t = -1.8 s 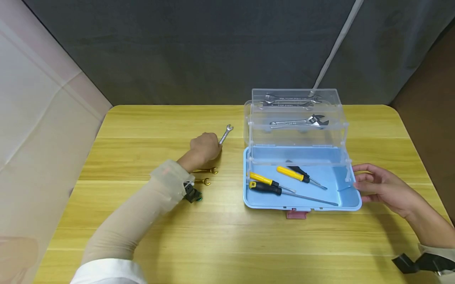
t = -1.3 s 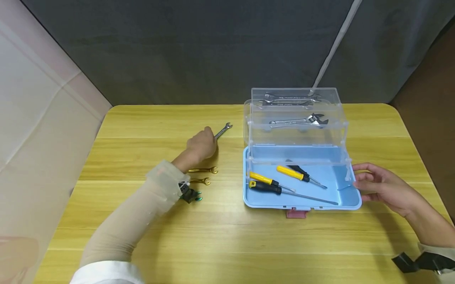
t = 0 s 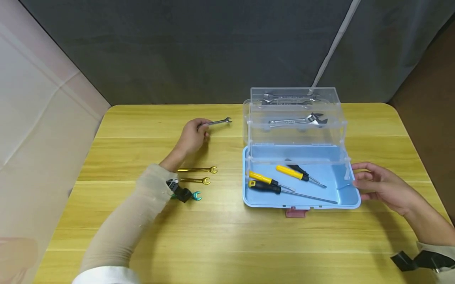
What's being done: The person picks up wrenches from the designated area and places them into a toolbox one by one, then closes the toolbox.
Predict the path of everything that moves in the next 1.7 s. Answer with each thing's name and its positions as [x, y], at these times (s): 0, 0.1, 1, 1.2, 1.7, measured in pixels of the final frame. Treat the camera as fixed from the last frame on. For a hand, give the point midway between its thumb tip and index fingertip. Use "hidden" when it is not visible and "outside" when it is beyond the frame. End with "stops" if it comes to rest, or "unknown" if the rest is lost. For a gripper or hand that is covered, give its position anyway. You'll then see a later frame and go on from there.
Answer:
small silver wrench: [213, 123] [215, 124] [222, 108] [230, 105] [257, 100]
left hand: [200, 124] [201, 124] [207, 109] [215, 107] [242, 101]

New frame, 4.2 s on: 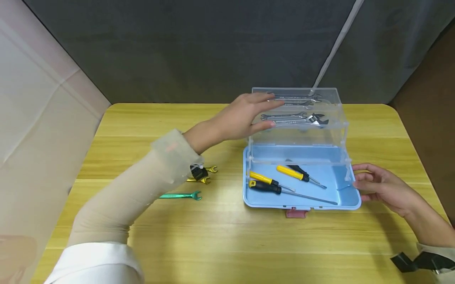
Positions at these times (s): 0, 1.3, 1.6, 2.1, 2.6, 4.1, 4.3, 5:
gold ratchet wrench: [211, 169] [211, 169] [211, 169] [211, 169] [190, 170] [191, 155] [192, 150] [197, 144]
left hand: [269, 115] [200, 144] [186, 153] [172, 163] [164, 171] [173, 154] [173, 151] [177, 147]

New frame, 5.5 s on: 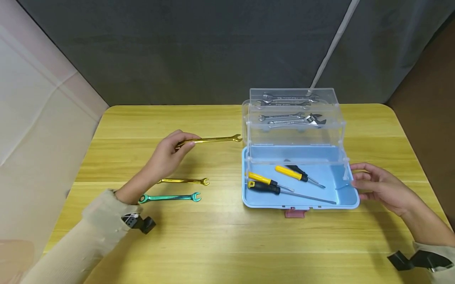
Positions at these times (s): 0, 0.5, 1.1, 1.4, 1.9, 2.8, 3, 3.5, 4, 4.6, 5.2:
gold ratchet wrench: [210, 140] [232, 137] [263, 137] [269, 135] [274, 138] [282, 137] [287, 135] [292, 134] stops
left hand: [188, 141] [211, 137] [242, 136] [250, 134] [255, 135] [254, 143] [259, 143] [260, 143] [259, 141] [257, 138] [228, 145]

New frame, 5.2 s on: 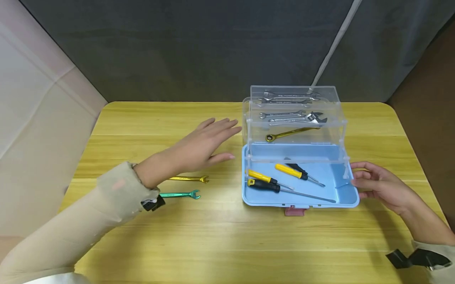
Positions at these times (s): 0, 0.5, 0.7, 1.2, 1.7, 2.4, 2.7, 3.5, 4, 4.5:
gold ratchet wrench: [183, 178] [183, 178] [183, 178] [183, 178] [183, 178] [183, 180] [185, 175] [190, 172] [193, 170] [204, 161]
left hand: [228, 143] [203, 156] [195, 161] [174, 172] [161, 176] [157, 177] [161, 172] [171, 167] [174, 163] [180, 156]

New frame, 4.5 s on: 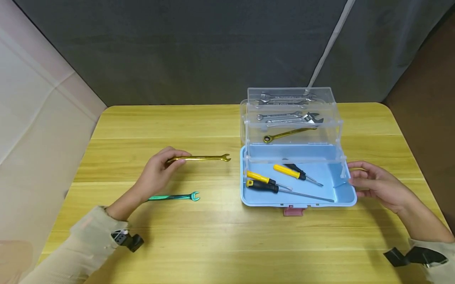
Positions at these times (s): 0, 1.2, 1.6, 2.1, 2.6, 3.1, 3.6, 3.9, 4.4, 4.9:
gold ratchet wrench: [198, 158] [251, 137] [275, 137] [285, 138] [290, 139] [298, 140] stops
left hand: [179, 158] [231, 137] [253, 136] [266, 136] [267, 142] [270, 147] [271, 146] [272, 146] [270, 150] [245, 157]

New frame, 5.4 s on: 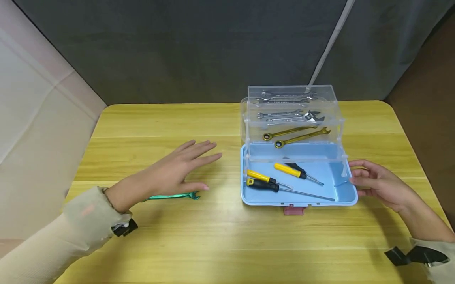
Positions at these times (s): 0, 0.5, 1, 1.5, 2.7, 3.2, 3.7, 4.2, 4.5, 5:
green ratchet wrench: [168, 196] [168, 196] [168, 196] [169, 195] [166, 190] [166, 184] [176, 180] [185, 169] [198, 160] [228, 146]
left hand: [206, 173] [182, 180] [160, 186] [145, 195] [143, 192] [149, 183] [157, 178] [164, 167] [176, 158] [203, 145]

